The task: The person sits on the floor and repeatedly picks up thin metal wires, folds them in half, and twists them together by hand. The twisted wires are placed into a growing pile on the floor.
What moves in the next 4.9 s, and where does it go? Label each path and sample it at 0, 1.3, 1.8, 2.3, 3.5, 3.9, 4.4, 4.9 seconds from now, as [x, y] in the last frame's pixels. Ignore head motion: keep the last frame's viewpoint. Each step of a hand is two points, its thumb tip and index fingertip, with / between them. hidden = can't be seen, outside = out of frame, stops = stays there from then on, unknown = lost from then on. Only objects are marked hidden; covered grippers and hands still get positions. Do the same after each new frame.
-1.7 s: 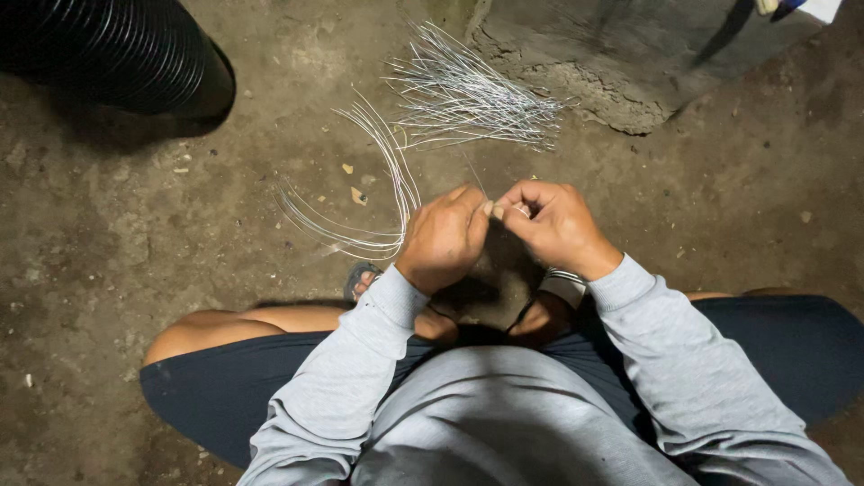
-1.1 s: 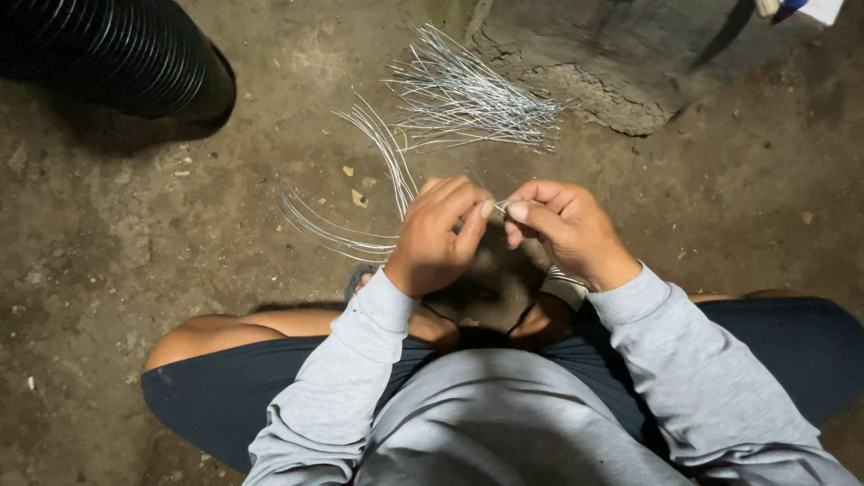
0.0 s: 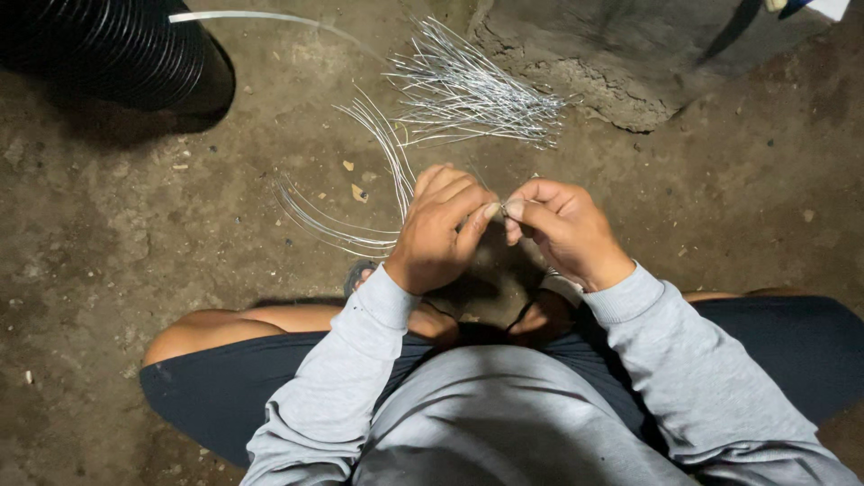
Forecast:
thin metal wire: [497, 204] [495, 200] [560, 177] [570, 144] hidden hidden hidden hidden
thin metal wire: hidden hidden hidden hidden hidden [401, 208] [507, 224] [523, 229]
left hand: [491, 210]/[491, 208] [485, 211]/[486, 187] [481, 211]/[474, 211] [451, 190]/[449, 180] [411, 248]/[412, 246] [427, 200]/[425, 195] [497, 241]/[503, 221] [364, 174]/[326, 146]
right hand: [514, 208]/[507, 214] [509, 209]/[518, 210] [647, 142]/[641, 152] [669, 107]/[669, 112] [521, 172]/[518, 157] [504, 191]/[502, 182] [499, 169]/[487, 159] [543, 153]/[538, 129]

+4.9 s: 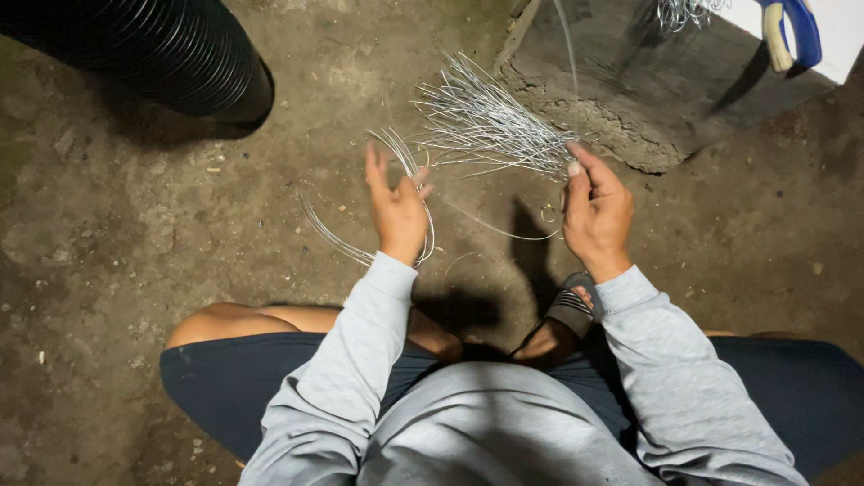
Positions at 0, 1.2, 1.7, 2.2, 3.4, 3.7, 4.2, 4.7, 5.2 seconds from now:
thin metal wire: [547, 238] [493, 176] [510, 189] [461, 247] [429, 200] [429, 187] [481, 167] [511, 212] [512, 211]
left hand: [402, 174]/[370, 145] [476, 182]/[479, 172] [503, 201]/[508, 194] [453, 163]/[468, 156] [284, 134]/[301, 131] [295, 122]/[312, 111] [521, 213]/[513, 190] [509, 210]/[511, 206] [506, 207]/[507, 205]
right hand: [573, 169]/[570, 147] [511, 199]/[514, 173] [515, 189]/[522, 175] [490, 215]/[490, 190] [558, 223]/[557, 215] [545, 217]/[542, 216] [543, 203]/[540, 202] [522, 218]/[517, 217] [527, 214]/[521, 218]

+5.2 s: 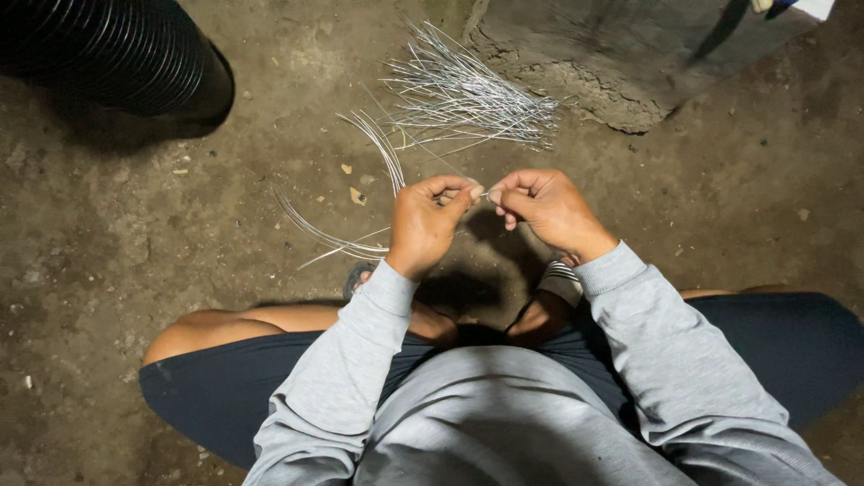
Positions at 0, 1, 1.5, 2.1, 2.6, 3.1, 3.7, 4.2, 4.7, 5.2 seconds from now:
thin metal wire: [482, 194] [486, 194] [484, 196] [490, 202] [481, 192] [483, 200] [499, 196] [545, 179] [547, 115] hidden
left hand: [475, 191]/[476, 189] [471, 195]/[469, 197] [480, 206]/[478, 211] [481, 204]/[481, 205] [480, 208]/[480, 213] [471, 207]/[470, 171] [485, 205]/[480, 198] [469, 224]/[464, 222] [400, 234]/[395, 225] [406, 255]/[405, 250]
right hand: [497, 196]/[492, 200] [507, 195]/[494, 198] [498, 206]/[494, 207] [501, 202]/[495, 205] [494, 208]/[496, 206] [496, 205]/[501, 199] [529, 195]/[528, 200] [628, 135]/[624, 142] [611, 112]/[611, 115] [556, 147]/[557, 130]

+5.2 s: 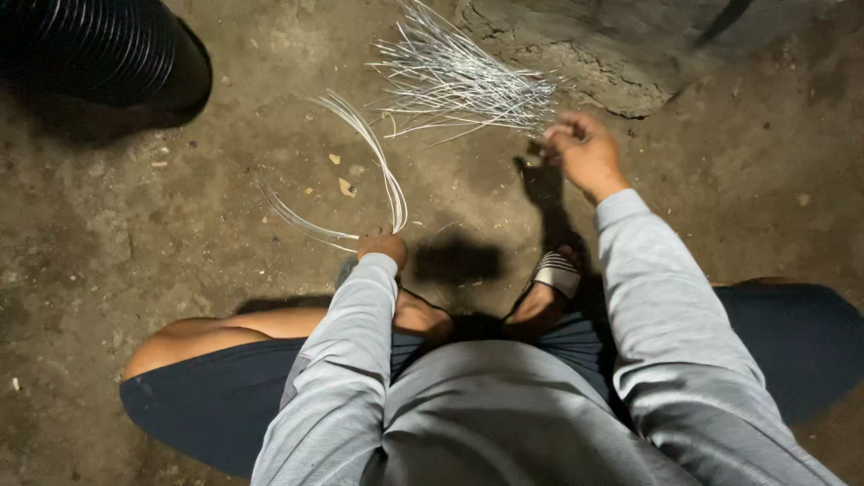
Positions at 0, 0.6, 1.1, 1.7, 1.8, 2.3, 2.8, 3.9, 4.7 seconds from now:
thin metal wire: hidden [393, 202] [506, 210] [489, 233] [485, 242] [403, 277] [435, 158] [391, 219] [334, 214]
left hand: [396, 243]/[395, 238] [405, 191]/[397, 189] [470, 228]/[480, 211] [281, 155]/[272, 133] [275, 146]/[270, 123] [346, 141]/[358, 125] [425, 172]/[430, 161] [337, 147]/[353, 135] [112, 163]/[140, 160]
right hand: [550, 131]/[552, 113] [504, 178]/[505, 172] [525, 133]/[517, 119] [516, 145]/[513, 123] [505, 157]/[499, 135] [438, 246]/[427, 243] [450, 181]/[450, 148] [407, 232]/[404, 220] [488, 214]/[492, 204]

